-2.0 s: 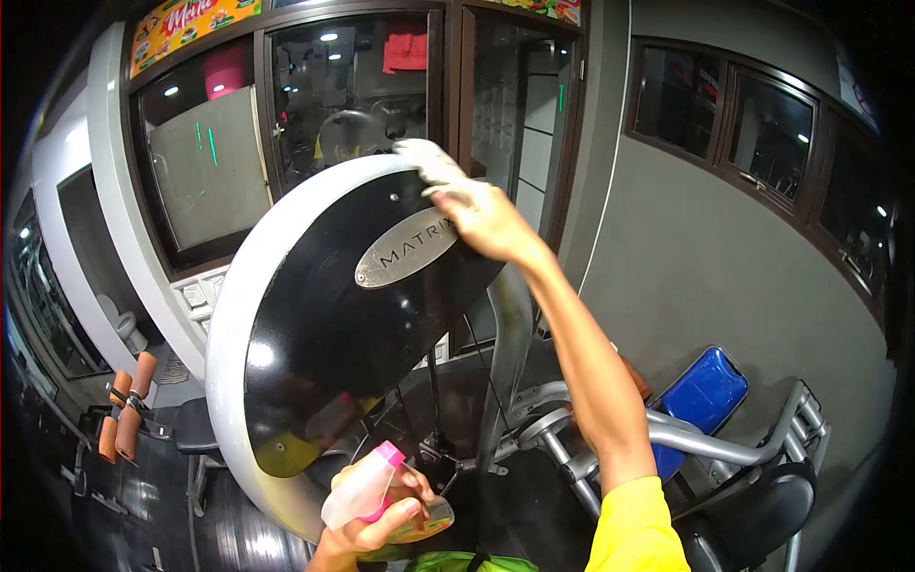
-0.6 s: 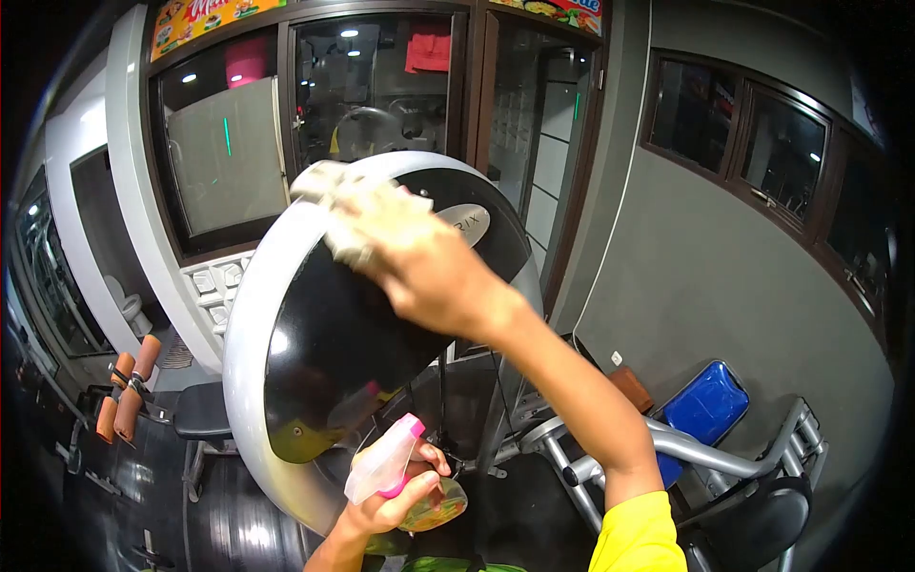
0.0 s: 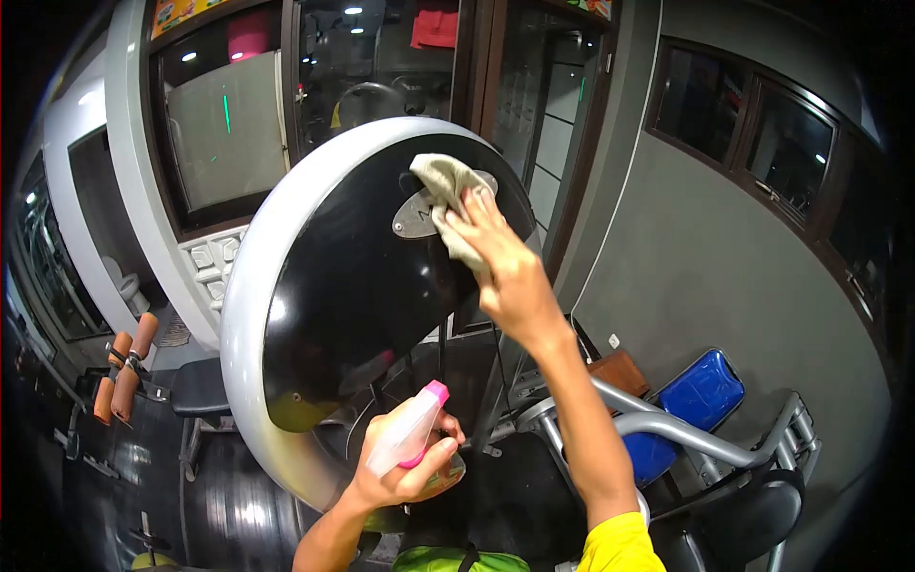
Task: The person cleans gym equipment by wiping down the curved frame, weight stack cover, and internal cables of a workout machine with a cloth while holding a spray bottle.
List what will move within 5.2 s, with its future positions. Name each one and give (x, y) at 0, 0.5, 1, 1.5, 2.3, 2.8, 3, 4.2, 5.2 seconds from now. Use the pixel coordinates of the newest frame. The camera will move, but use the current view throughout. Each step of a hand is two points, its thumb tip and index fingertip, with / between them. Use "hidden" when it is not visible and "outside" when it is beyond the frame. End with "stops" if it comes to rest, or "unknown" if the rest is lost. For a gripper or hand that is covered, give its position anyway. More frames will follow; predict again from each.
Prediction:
beige cleaning cloth: (455, 203) (476, 372) (482, 406) (485, 411) (419, 375) (374, 385) (378, 402) hidden (375, 365)
spray bottle with pink nozzle: (419, 440) (401, 475) (385, 450) (388, 449) (398, 483) (416, 509) (417, 514) (396, 533) (392, 534)
left hand: (451, 445)/(449, 421) (444, 475)/(410, 441) (399, 429)/(390, 432) (405, 430)/(395, 431) (421, 464)/(413, 464) (438, 498)/(428, 492) (441, 503)/(431, 495) (421, 524)/(412, 516) (417, 524)/(408, 517)
right hand: (484, 263)/(452, 216) (481, 392)/(481, 368) (489, 414)/(491, 392) (491, 416)/(492, 397) (418, 387)/(419, 367) (375, 402)/(364, 380) (385, 421)/(375, 402) (343, 352)/(342, 329) (374, 295)/(352, 295)

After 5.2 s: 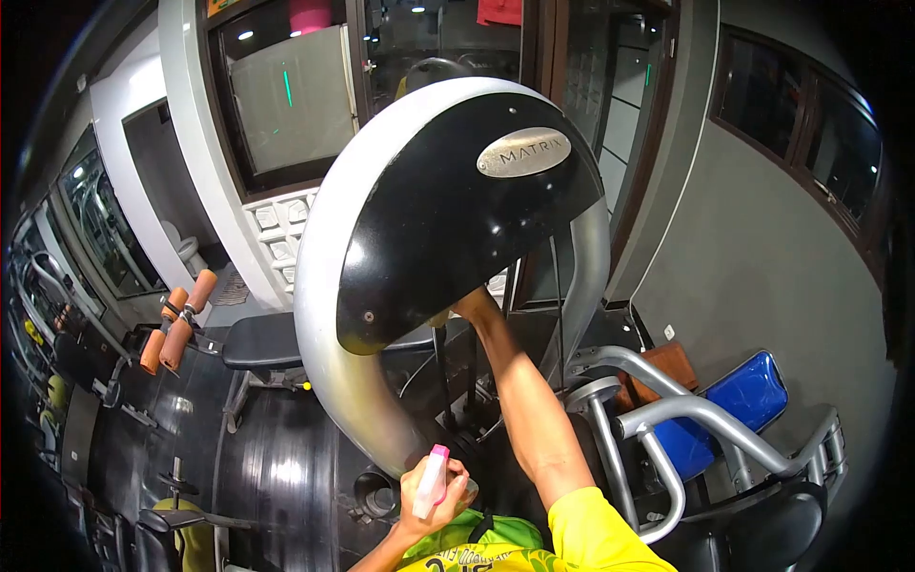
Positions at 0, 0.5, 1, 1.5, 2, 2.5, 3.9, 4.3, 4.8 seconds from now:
beige cleaning cloth: (442, 316) (446, 326) (434, 342) (455, 366) (444, 366) (432, 366) hidden (430, 369) (441, 356)
spray bottle with pink nozzle: (436, 485) (439, 487) (437, 489) (439, 487) (432, 486) (440, 484) (463, 493) (461, 496) (453, 494)
left hand: (464, 477)/(456, 468) (466, 480)/(457, 470) (463, 482)/(456, 474) (466, 481)/(459, 472) (458, 479)/(451, 471) (468, 477)/(461, 469) (488, 482)/(483, 473) (485, 482)/(478, 474) (478, 481)/(471, 472)
right hand: (448, 246)/(425, 247) (446, 276)/(426, 288) (443, 321)/(434, 317) (449, 364)/(452, 359) (405, 309)/(403, 289) (434, 379)/(435, 368) (425, 300)/(424, 287) (434, 381)/(437, 367) (426, 320)/(428, 304)

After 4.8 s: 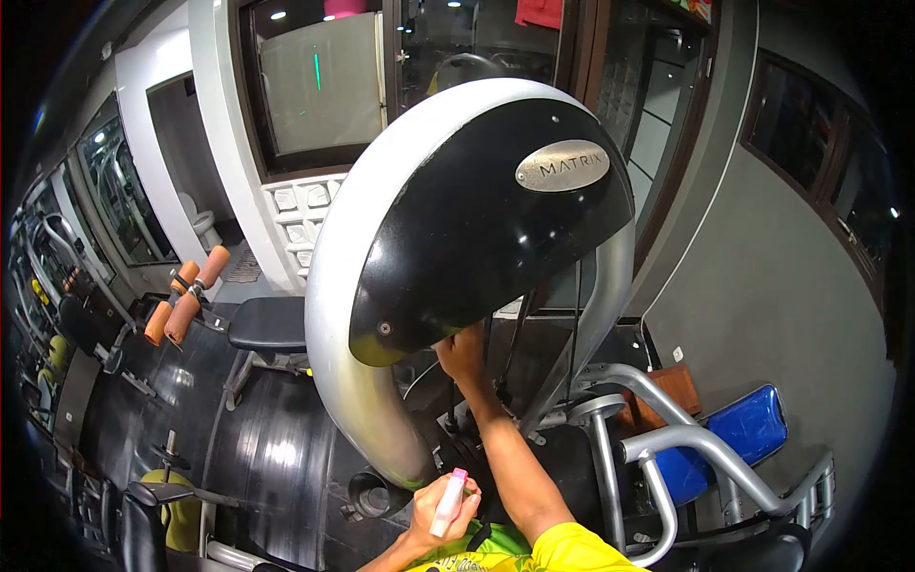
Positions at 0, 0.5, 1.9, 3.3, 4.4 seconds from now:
beige cleaning cloth: (451, 360) (463, 348) (460, 379) (568, 395) hidden
spray bottle with pink nozzle: (450, 505) (457, 511) (460, 499) (521, 349) (507, 408)
left hand: (477, 495)/(472, 486) (483, 502)/(479, 495) (487, 495)/(484, 487) (537, 341)/(531, 344) (530, 400)/(525, 393)
right hand: (441, 324)/(445, 308) (462, 344)/(465, 335) (458, 381)/(460, 381) (572, 390)/(571, 389) (513, 283)/(517, 273)

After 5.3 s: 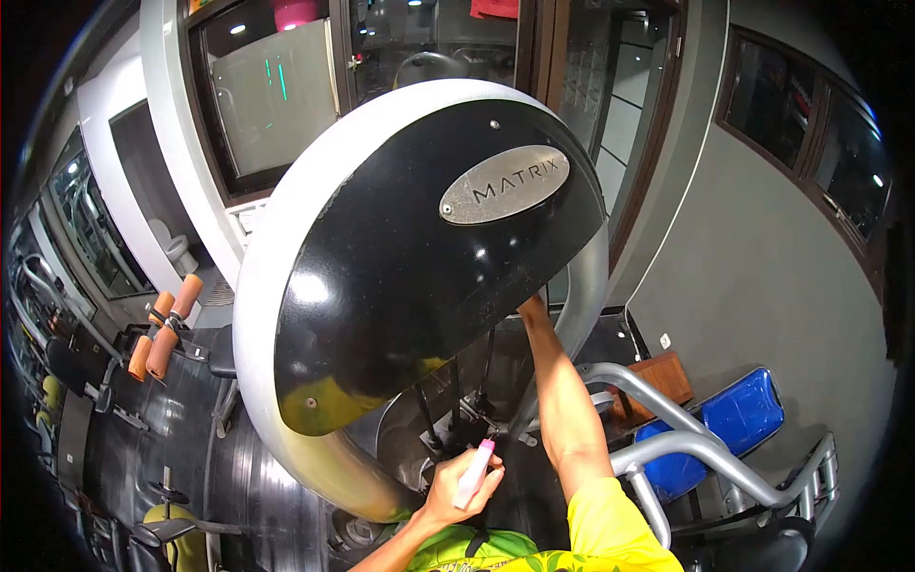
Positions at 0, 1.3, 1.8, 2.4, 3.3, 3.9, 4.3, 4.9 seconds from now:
beige cleaning cloth: hidden hidden (487, 358) (488, 343) (494, 350) (507, 351) (493, 363) (480, 364)
spray bottle with pink nozzle: (473, 476) (472, 484) (466, 491) (461, 499) (464, 493) (460, 497) (465, 494) (468, 493)
left hand: (497, 472)/(493, 464) (499, 480)/(495, 468) (493, 488)/(490, 475) (488, 497)/(485, 486) (491, 492)/(488, 480) (487, 497)/(484, 486) (491, 495)/(489, 485) (494, 491)/(492, 481)
right hand: (509, 255)/(501, 248) (483, 320)/(487, 310) (481, 370)/(489, 368) (484, 337)/(493, 327) (481, 352)/(485, 345) (513, 335)/(511, 333) (498, 342)/(494, 333) (477, 340)/(489, 325)

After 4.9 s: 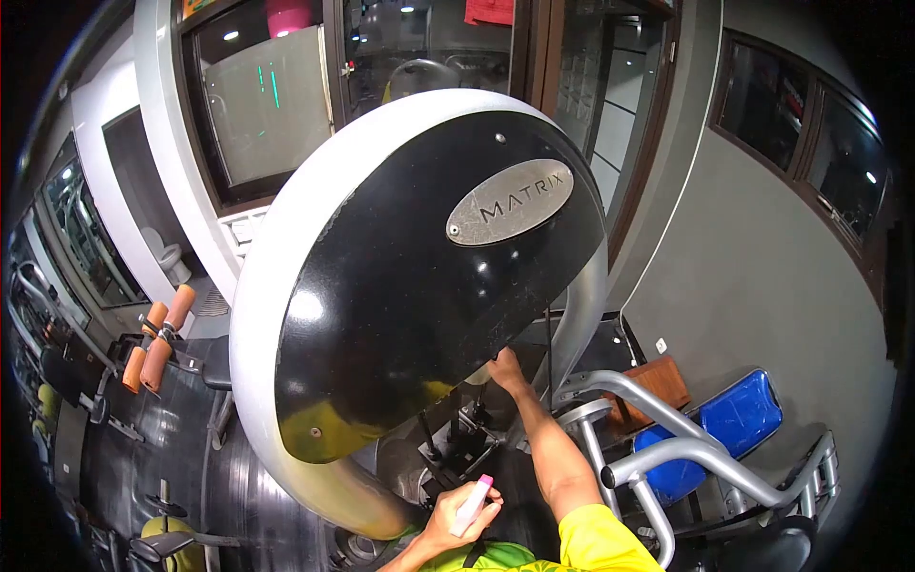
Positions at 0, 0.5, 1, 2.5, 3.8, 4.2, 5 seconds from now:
beige cleaning cloth: (479, 376) (484, 374) (488, 367) (545, 432) (582, 410) (538, 301) (497, 326)
spray bottle with pink nozzle: (472, 508) (469, 510) (462, 509) (464, 488) (475, 417) (464, 462) (458, 519)
left hand: (499, 505)/(495, 495) (498, 508)/(496, 496) (490, 506)/(487, 494) (495, 488)/(495, 452) (503, 409)/(493, 385) (498, 458)/(492, 431) (483, 515)/(485, 493)
right hand: (476, 352)/(486, 336) (477, 368)/(487, 358) (483, 362)/(491, 361) (547, 447)/(550, 426) (619, 404)/(612, 384) (521, 312)/(550, 281) (488, 346)/(489, 326)

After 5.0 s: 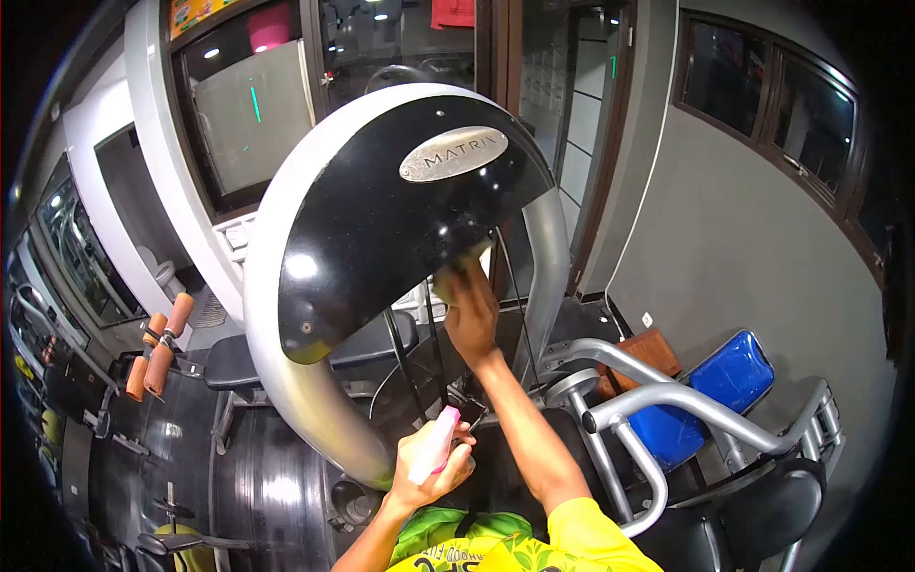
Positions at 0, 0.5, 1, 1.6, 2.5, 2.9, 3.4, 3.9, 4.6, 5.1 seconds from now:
beige cleaning cloth: (460, 272) (449, 278) (483, 253) (452, 271) (490, 261) (484, 248) (493, 268) (488, 321) (579, 346) (615, 323)
spray bottle with pink nozzle: (437, 448) (434, 460) (443, 462) (444, 468) (438, 463) (436, 466) (430, 462) (425, 457) (476, 412) (512, 337)
left hand: (461, 444)/(460, 419) (464, 460)/(458, 438) (472, 462)/(468, 440) (475, 466)/(473, 447) (465, 462)/(463, 437) (462, 464)/(461, 442) (452, 461)/(453, 439) (459, 466)/(449, 429) (508, 425)/(501, 379) (550, 355)/(530, 305)
right hand: (455, 290)/(453, 271) (464, 297)/(450, 274) (458, 283)/(460, 249) (444, 285)/(436, 267) (486, 290)/(474, 257) (470, 255)/(461, 224) (502, 269)/(507, 245) (497, 317)/(495, 294) (591, 338)/(588, 324) (630, 315)/(625, 307)

